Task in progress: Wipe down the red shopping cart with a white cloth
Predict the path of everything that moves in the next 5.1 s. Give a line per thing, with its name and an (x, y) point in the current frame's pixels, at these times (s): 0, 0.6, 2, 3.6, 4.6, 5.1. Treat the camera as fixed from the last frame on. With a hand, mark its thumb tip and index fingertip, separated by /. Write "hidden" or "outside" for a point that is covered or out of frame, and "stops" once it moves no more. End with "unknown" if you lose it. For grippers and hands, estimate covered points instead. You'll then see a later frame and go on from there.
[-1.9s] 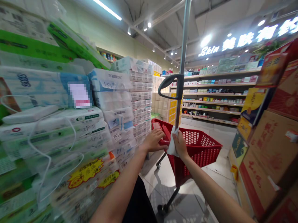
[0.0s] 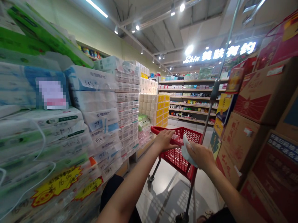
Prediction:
red shopping cart: (180, 149) (179, 148) (173, 149) (177, 148) stops
white cloth: (188, 151) (185, 146) (180, 144) (210, 147) (203, 149) (187, 144)
left hand: (178, 148)/(175, 131) (178, 149)/(170, 133) (172, 145)/(167, 140) (181, 150)/(174, 143) (183, 149)/(175, 144) (180, 148)/(174, 143)
right hand: (187, 145)/(187, 147) (183, 135)/(184, 140) (179, 135)/(177, 134) (213, 129)/(220, 124) (201, 141)/(195, 136) (185, 143)/(179, 136)

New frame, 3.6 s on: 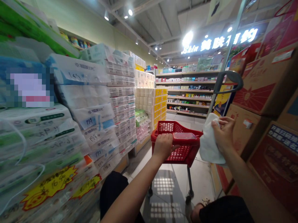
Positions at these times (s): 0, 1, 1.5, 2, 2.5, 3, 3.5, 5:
white cloth: (210, 141) (203, 144) (187, 139) (208, 143) (179, 131) (192, 142) (185, 144) (186, 153)
left hand: (180, 145)/(173, 139) (182, 145)/(173, 139) (179, 143)/(173, 138) (182, 145)/(173, 139) (177, 141)/(176, 135) (174, 143)/(166, 139) (175, 145)/(168, 140) unknown
right hand: (214, 122)/(221, 117) (201, 135)/(195, 130) (184, 138)/(178, 131) (216, 137)/(210, 132) (180, 142)/(175, 131) (189, 134)/(185, 128) (183, 139)/(178, 133) (176, 149)/(172, 140)

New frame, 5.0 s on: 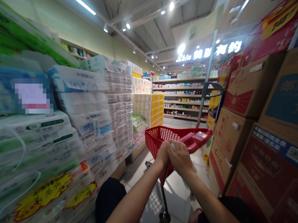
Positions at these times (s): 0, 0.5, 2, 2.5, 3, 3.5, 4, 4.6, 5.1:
red shopping cart: hidden (169, 146) (168, 145) (165, 144) (163, 144) stops
white cloth: (179, 154) (197, 157) (185, 163) (193, 149) (184, 151) (174, 152) (175, 158) (191, 147) (180, 151)
right hand: (170, 150)/(166, 142) (198, 146)/(192, 144) (176, 150)/(176, 149) (191, 136)/(192, 135) (177, 137)/(179, 138) (170, 140)/(172, 140) (167, 141)/(169, 140) (188, 134)/(190, 132) (170, 135)/(171, 136)

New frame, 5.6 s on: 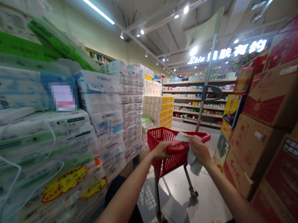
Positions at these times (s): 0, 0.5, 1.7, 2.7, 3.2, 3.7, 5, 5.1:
red shopping cart: (172, 148) (170, 148) (172, 149) (169, 149) (165, 151) (165, 153) (170, 158) (171, 157)
white cloth: (192, 156) (190, 155) (177, 150) (188, 170) (193, 175) (193, 173) (199, 171) (201, 170)
left hand: (171, 157)/(171, 152) (169, 158)/(169, 152) (173, 156)/(174, 147) (182, 158)/(181, 147) (175, 158)/(168, 143) (168, 158)/(168, 148) (176, 168)/(179, 154) (178, 168)/(181, 154)
right hand: (190, 141)/(185, 137) (186, 142)/(181, 139) (176, 156)/(170, 145) (183, 154)/(179, 145) (183, 150)/(184, 148) (182, 153)/(180, 148) (193, 154)/(191, 149) (197, 154)/(194, 148)

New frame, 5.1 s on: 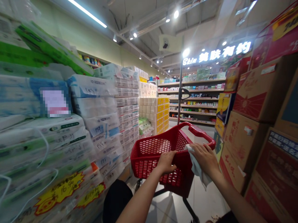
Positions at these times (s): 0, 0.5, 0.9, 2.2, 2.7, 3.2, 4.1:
white cloth: (197, 167) (188, 167) (198, 165) (191, 171) (173, 183) (188, 176) (177, 177)
left hand: (175, 167)/(178, 153) (173, 165)/(173, 155) (166, 165)/(161, 163) (168, 169)/(163, 166) stops
right hand: (192, 151)/(190, 146) (186, 156)/(181, 151) (195, 153)/(192, 147) (188, 158)/(186, 154) (168, 168)/(165, 164) (183, 161)/(180, 158) (175, 166)/(171, 161)

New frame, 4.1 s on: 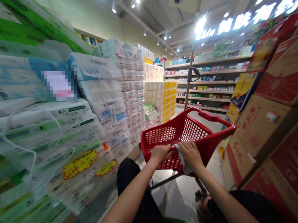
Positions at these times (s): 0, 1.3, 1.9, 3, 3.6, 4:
white cloth: (183, 159) (174, 159) (186, 158) (166, 164) (173, 160) (162, 164)
left hand: (173, 152)/(169, 149) (169, 149)/(169, 149) (180, 146)/(180, 146) (160, 155)/(159, 155) (169, 151)/(167, 150) (157, 155)/(156, 154)
right hand: (181, 150)/(177, 145) (186, 142)/(188, 143) (188, 141)/(189, 144) (177, 146)/(177, 146) stops

